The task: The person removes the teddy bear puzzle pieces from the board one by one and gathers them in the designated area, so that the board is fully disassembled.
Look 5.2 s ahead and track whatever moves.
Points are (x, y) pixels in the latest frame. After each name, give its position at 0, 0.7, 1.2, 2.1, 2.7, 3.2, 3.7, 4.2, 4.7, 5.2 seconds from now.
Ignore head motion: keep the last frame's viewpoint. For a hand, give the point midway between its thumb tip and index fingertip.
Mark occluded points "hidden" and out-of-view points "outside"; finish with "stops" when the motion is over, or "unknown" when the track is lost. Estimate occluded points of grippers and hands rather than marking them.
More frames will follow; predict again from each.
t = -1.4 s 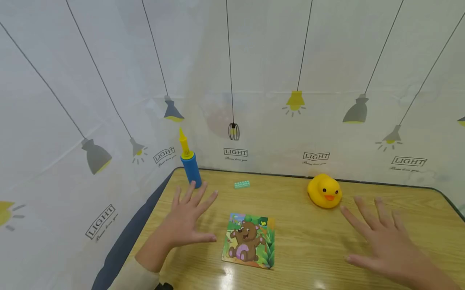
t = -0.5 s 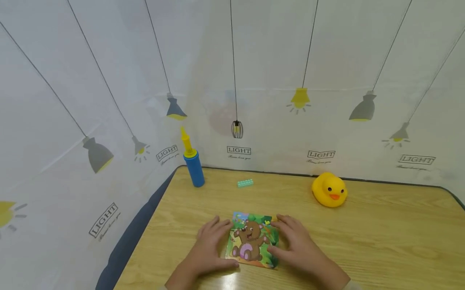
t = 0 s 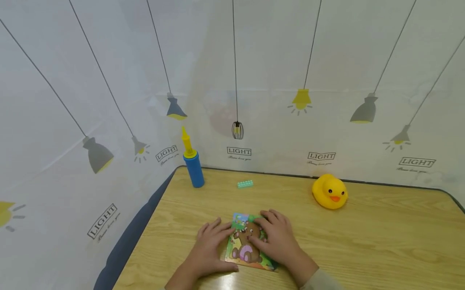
blue and green corner puzzle piece: (239, 221) (239, 221) (239, 221) (239, 221) (239, 221) (238, 221) (239, 221) (263, 225) (284, 226) (299, 227)
right hand: (251, 225) (241, 221) (240, 223) (240, 221) (241, 220) (243, 221) (245, 221) (265, 224) (285, 225) (299, 226)

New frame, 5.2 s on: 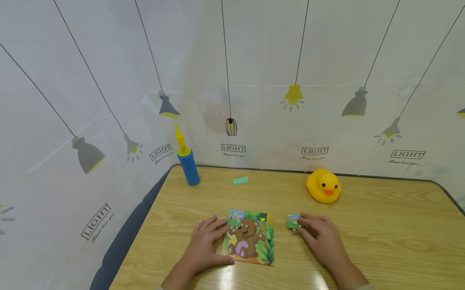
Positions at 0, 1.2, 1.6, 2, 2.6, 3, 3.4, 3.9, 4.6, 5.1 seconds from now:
right hand: (294, 221) (295, 220) (297, 218) (283, 214) (252, 214) (250, 217) stops

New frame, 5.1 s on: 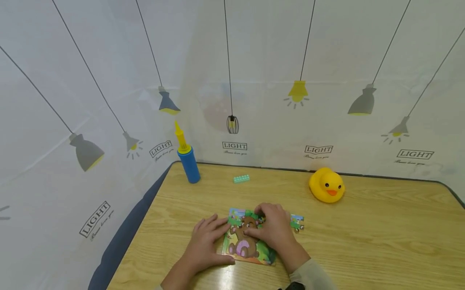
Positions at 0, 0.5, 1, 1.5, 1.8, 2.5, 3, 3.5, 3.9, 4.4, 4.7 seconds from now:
brown bear-ears puzzle piece: (251, 217) (248, 218) (250, 219) (269, 222) (285, 223) (319, 224) (324, 225) stops
right hand: (249, 218) (248, 217) (253, 218) (273, 221) (287, 221) (319, 221) (323, 222) (322, 221) (316, 219) (287, 220) (265, 222)

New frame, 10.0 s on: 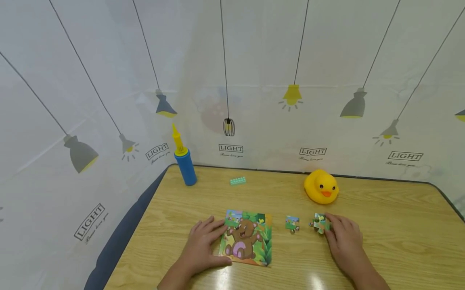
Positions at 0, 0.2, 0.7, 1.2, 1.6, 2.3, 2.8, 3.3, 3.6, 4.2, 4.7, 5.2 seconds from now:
green puzzle piece with yellow flower: (320, 222) (335, 224) (351, 230) stops
right hand: (320, 217) (334, 219) (350, 222) (350, 221) (345, 221) (343, 221) (311, 225) (266, 232) (251, 233) (232, 234) stops

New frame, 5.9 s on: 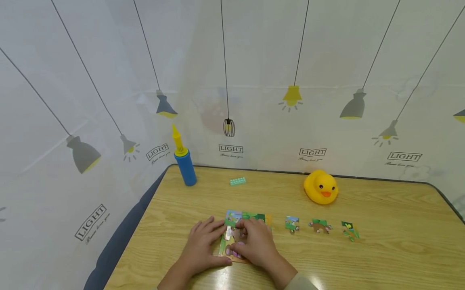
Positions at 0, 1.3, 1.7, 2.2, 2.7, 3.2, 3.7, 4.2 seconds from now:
yellow-green bear-paw puzzle piece: (230, 233) (229, 231) (230, 232) (244, 236) (273, 240) (290, 247) stops
right hand: (233, 232) (232, 226) (235, 226) (247, 232) (275, 237) (292, 243) stops

